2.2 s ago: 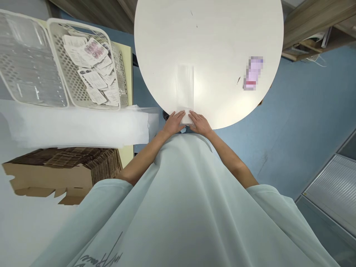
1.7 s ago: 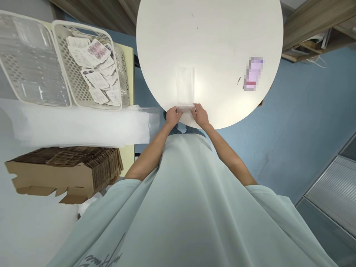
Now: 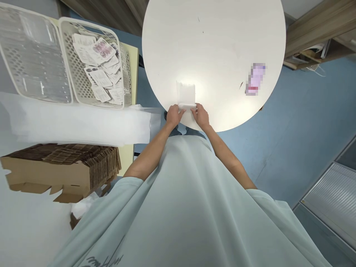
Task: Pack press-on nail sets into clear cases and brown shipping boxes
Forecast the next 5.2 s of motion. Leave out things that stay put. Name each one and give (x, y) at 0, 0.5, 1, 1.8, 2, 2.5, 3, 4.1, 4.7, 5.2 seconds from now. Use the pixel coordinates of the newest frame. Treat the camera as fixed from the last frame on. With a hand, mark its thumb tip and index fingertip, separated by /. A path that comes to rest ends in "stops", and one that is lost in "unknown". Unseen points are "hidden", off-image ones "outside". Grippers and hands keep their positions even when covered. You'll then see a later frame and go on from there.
white foam wrap around nail case: (187, 97) (187, 96) (187, 111) (187, 103) (186, 107) (177, 103) (170, 99) stops
left hand: (185, 109)/(183, 109) (186, 104)/(188, 97) (183, 123)/(187, 111) (185, 106)/(182, 102) (184, 107)/(176, 100) (174, 106)/(172, 101) (167, 103)/(163, 97) (148, 139)/(149, 131) (94, 178)/(89, 174) (85, 178)/(93, 171)
right hand: (191, 108)/(192, 106) (189, 106)/(186, 98) (188, 122)/(187, 113) (194, 104)/(191, 100) (193, 111)/(193, 110) (181, 109)/(183, 101) (180, 109)/(183, 100) (183, 124)/(182, 117) (127, 159)/(127, 152) (102, 175)/(98, 169)

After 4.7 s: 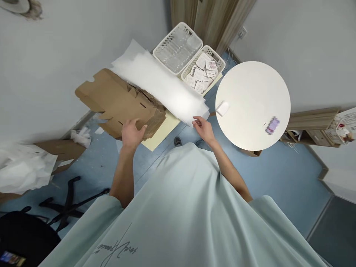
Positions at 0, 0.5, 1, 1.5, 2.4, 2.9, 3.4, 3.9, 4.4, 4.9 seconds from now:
brown cardboard shipping box: (114, 102) (111, 101) (115, 102) (103, 55) (252, 114) (248, 124) (244, 119) (241, 123) (242, 122) (243, 119)
left hand: (146, 125)/(143, 120) (138, 121)/(142, 122) (141, 122)/(145, 121) (118, 98)/(125, 83) (239, 126)/(243, 128) (231, 132)/(234, 132) (227, 126)/(228, 127) (228, 125)/(231, 115) (228, 122)/(229, 115) (229, 121)/(228, 120)
right hand: (193, 121)/(191, 118) (164, 123)/(160, 118) (162, 126)/(157, 122) (171, 115)/(169, 108) (261, 130)/(260, 131) (257, 130)/(255, 130) (245, 126)/(249, 122) (233, 137)/(244, 125) (235, 135)/(244, 124) (236, 134)/(244, 122)

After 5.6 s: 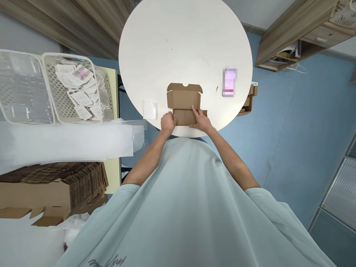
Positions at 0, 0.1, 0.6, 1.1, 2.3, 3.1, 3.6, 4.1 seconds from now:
white foam wrap around nail case: (150, 110) (150, 110) (150, 110) (150, 110) (150, 110) (151, 111) (167, 112) (179, 101)
brown cardboard shipping box: (185, 106) (184, 106) (186, 111) (184, 111) (177, 95) stops
left hand: (173, 119)/(174, 118) (172, 119)/(174, 118) (172, 118)/(174, 118) (172, 118)/(174, 117) (169, 107)/(171, 108) (151, 114)/(146, 112) (168, 112)/(166, 114) unknown
right hand: (189, 126)/(190, 105) (189, 126)/(190, 106) (204, 120)/(204, 121) (193, 118)/(193, 121) (193, 104)/(194, 107) (192, 112)/(192, 118) (177, 118)/(180, 114) (181, 103)/(186, 100)

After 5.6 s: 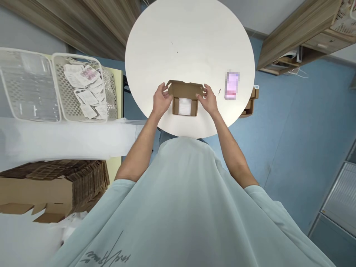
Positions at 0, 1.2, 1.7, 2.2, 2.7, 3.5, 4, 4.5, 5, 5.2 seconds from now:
brown cardboard shipping box: (185, 99) (187, 112) (187, 113) (187, 112) (191, 116) (191, 113) (190, 114) (192, 121) (197, 119) (200, 119)
left hand: (178, 92)/(166, 80) (178, 124)/(181, 120) (177, 123)/(179, 118) (179, 123)/(178, 116) (178, 117)/(178, 119) (181, 113)/(179, 111) (180, 112)/(179, 110) (183, 127)/(182, 124) (186, 123)/(182, 121) (186, 123)/(181, 120)
right hand: (194, 91)/(199, 83) (201, 123)/(198, 120) (199, 121)/(197, 120) (198, 121)/(198, 114) (202, 114)/(201, 115) (201, 111)/(201, 107) (201, 111)/(201, 108) (200, 128)/(201, 123) (205, 122)/(205, 123) (210, 124)/(209, 121)

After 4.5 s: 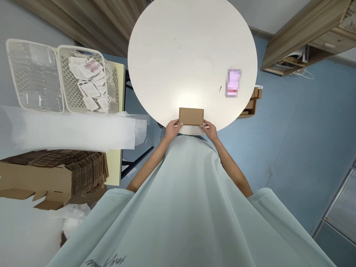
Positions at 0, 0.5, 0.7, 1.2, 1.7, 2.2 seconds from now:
brown cardboard shipping box: (191, 116) (194, 113) (196, 111) (193, 132) (212, 156) (258, 152)
left hand: (182, 123)/(181, 120) (184, 119)/(181, 117) (184, 118)/(180, 115) (179, 145)/(177, 135) (198, 169)/(197, 155) (248, 162)/(239, 150)
right hand: (199, 124)/(200, 120) (203, 119)/(205, 120) (208, 119)/(208, 117) (207, 146)/(209, 137) (227, 172)/(227, 161) (273, 166)/(266, 159)

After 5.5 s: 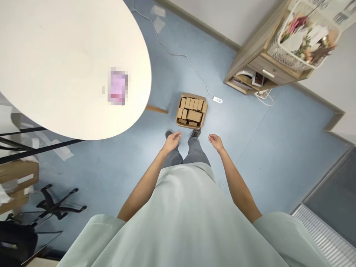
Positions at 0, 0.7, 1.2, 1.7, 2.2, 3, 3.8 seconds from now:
left hand: (183, 135)/(183, 133) (74, 168)/(96, 153) outside/(4, 179) outside outside outside outside
right hand: (206, 135)/(207, 136) (132, 147)/(145, 140) (9, 165)/(44, 151) outside outside outside outside

